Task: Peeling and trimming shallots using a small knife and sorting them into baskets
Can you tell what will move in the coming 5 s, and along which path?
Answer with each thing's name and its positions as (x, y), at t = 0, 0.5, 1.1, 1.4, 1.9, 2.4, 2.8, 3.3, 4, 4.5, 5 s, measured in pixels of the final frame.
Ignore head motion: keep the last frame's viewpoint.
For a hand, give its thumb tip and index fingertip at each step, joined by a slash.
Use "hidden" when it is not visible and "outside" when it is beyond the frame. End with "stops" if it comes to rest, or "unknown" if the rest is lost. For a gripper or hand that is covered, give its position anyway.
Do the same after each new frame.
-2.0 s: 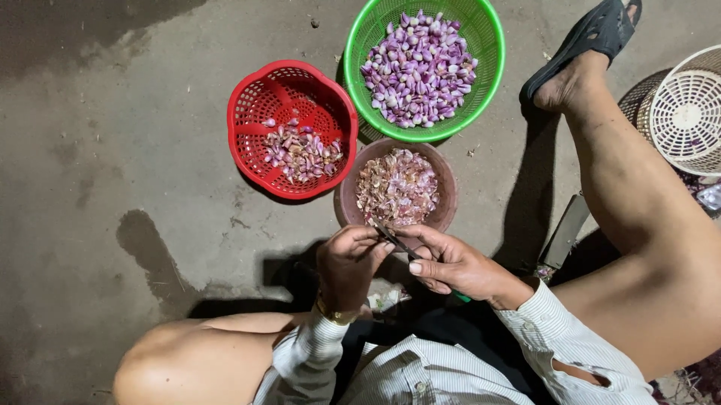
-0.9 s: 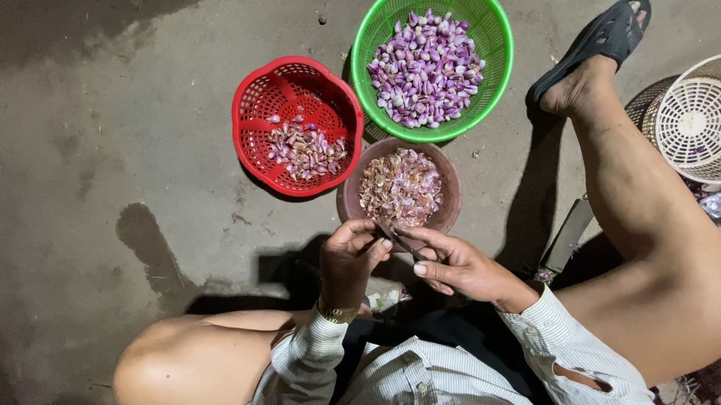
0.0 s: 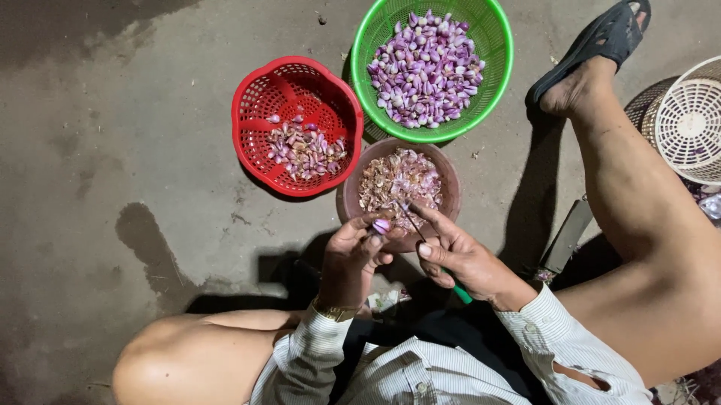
small purple shallot: (381, 226) (389, 233) (381, 234) (387, 233) (387, 233) (389, 233) (388, 238) (390, 233) (387, 232) (391, 238) (382, 214)
left hand: (376, 234)/(376, 219) (386, 239)/(382, 225) (385, 240)/(375, 230) (385, 241)/(378, 227) (384, 239)/(382, 221) (386, 240)/(379, 225) (381, 241)/(379, 228) (388, 243)/(378, 221) (386, 239)/(380, 226) (400, 244)/(387, 241) (377, 213)/(375, 209)
right hand: (423, 246)/(413, 212) (426, 263)/(406, 226) (421, 270)/(399, 230) (424, 259)/(407, 222) (426, 257)/(412, 220) (422, 259)/(407, 225) (423, 255)/(410, 220) (422, 262)/(407, 217) (427, 255)/(413, 216) (419, 265)/(400, 226) (426, 232)/(417, 199)

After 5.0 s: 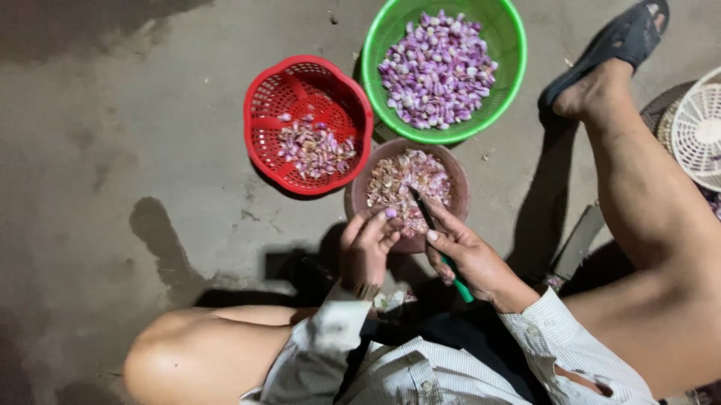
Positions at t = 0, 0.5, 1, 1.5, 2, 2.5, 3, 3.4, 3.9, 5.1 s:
small green-handled knife: (439, 242) (446, 239) (435, 253) (428, 255) (430, 262) stops
small purple shallot: hidden hidden (300, 157) (388, 223) (393, 233) (388, 235) (389, 233) (394, 236) (399, 241) (391, 231)
left hand: (384, 211)/(383, 208) (296, 149)/(295, 143) (305, 160)/(303, 154) (391, 229)/(383, 209) (393, 239)/(387, 227) (395, 247)/(385, 231) (393, 245)/(382, 228) (404, 247)/(389, 234) (407, 248)/(393, 239) (393, 239)/(383, 231)
right hand: (433, 232)/(425, 199) (419, 245)/(424, 230) (421, 245)/(417, 212) (424, 244)/(407, 215) (426, 255)/(409, 228) (425, 273)/(407, 234) (425, 274)/(404, 231) (422, 267)/(405, 229) (422, 263)/(408, 235) (424, 269)/(408, 230)

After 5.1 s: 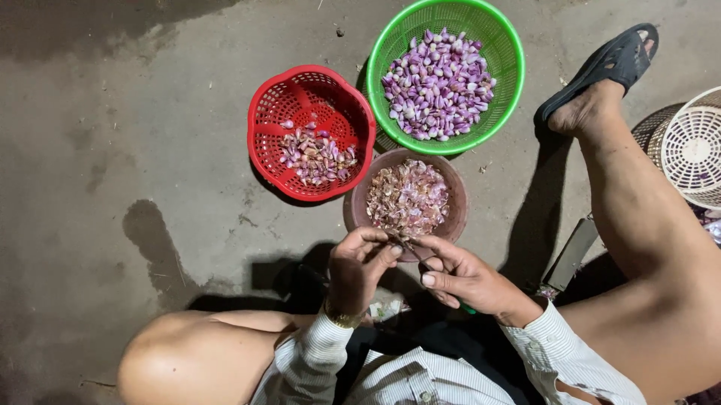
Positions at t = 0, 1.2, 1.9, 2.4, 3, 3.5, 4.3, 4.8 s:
small green-handled knife: (429, 270) (430, 273) (438, 258) (431, 272) (443, 258) (435, 271) (438, 270) (437, 265)
right hand: (428, 279)/(413, 239) (423, 277)/(411, 236) (432, 262)/(420, 220) (429, 280)/(411, 237) (437, 255)/(427, 228) (431, 271)/(414, 237) (433, 272)/(417, 233) (433, 268)/(420, 233)

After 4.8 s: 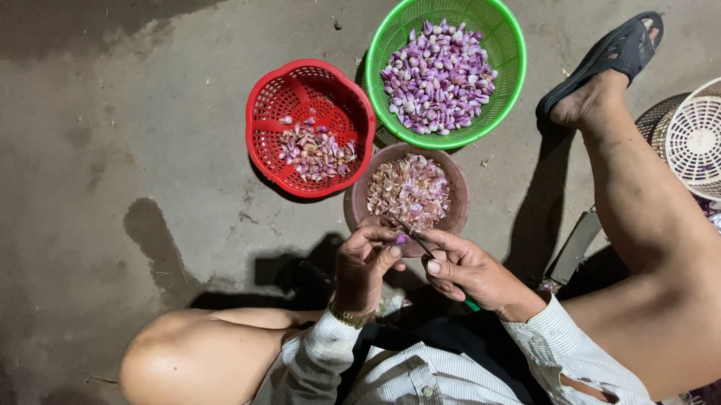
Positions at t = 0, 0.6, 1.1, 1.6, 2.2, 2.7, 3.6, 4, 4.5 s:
small green-handled knife: (436, 261) (440, 242) (464, 225) (434, 245) (446, 250) (433, 259) (428, 266) (426, 261) (433, 265)
small purple shallot: (401, 239) (394, 222) hidden hidden hidden hidden hidden hidden hidden
small purple shallot: hidden hidden hidden hidden (301, 159) (397, 233) (391, 236) (397, 240) (404, 244)
left hand: (398, 245)/(392, 236) (386, 223)/(384, 217) (301, 130)/(293, 122) (301, 153)/(298, 145) (309, 159)/(301, 152) (395, 237)/(388, 221) (393, 248)/(387, 232) (405, 251)/(394, 243) (408, 250)/(400, 239)
right hand: (432, 264)/(418, 229) (437, 235)/(426, 204) (436, 225)/(436, 229) (427, 241)/(418, 207) (432, 238)/(428, 198) (431, 254)/(411, 224) (427, 276)/(408, 236) (424, 268)/(407, 235) (424, 264)/(414, 234)

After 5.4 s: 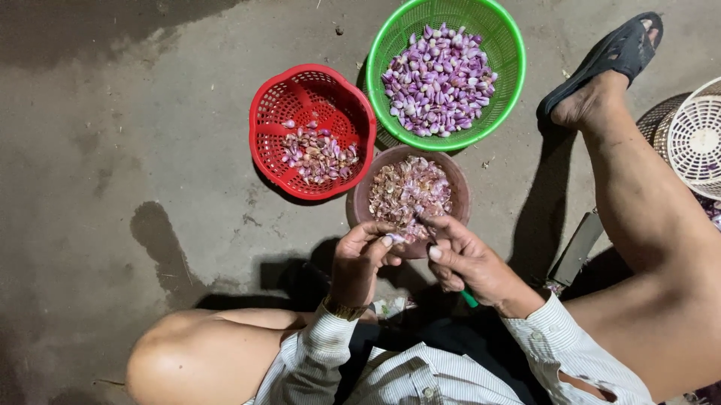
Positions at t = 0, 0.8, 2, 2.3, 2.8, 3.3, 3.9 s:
small green-handled knife: (444, 258) (430, 265) (440, 262) (433, 267) (437, 255) (436, 262) (438, 252)
left hand: (389, 237)/(389, 227) (399, 248)/(388, 240) (395, 240)/(391, 227) (399, 243)/(391, 232) (395, 241)/(391, 226) (399, 245)/(393, 229) (389, 240)/(385, 229)
right hand: (433, 251)/(423, 219) (427, 274)/(411, 235) (435, 266)/(419, 229) (429, 275)/(409, 236) (433, 256)/(421, 222) (432, 264)/(418, 229) (433, 253)/(425, 219)

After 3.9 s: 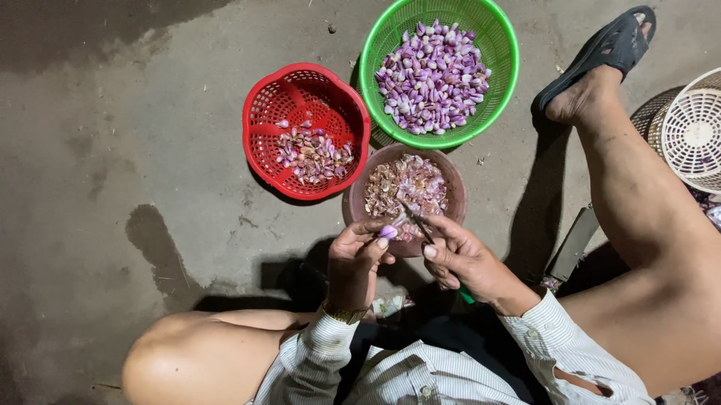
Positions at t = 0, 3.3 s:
left hand: (385, 238)/(381, 227) (293, 168)/(293, 162)

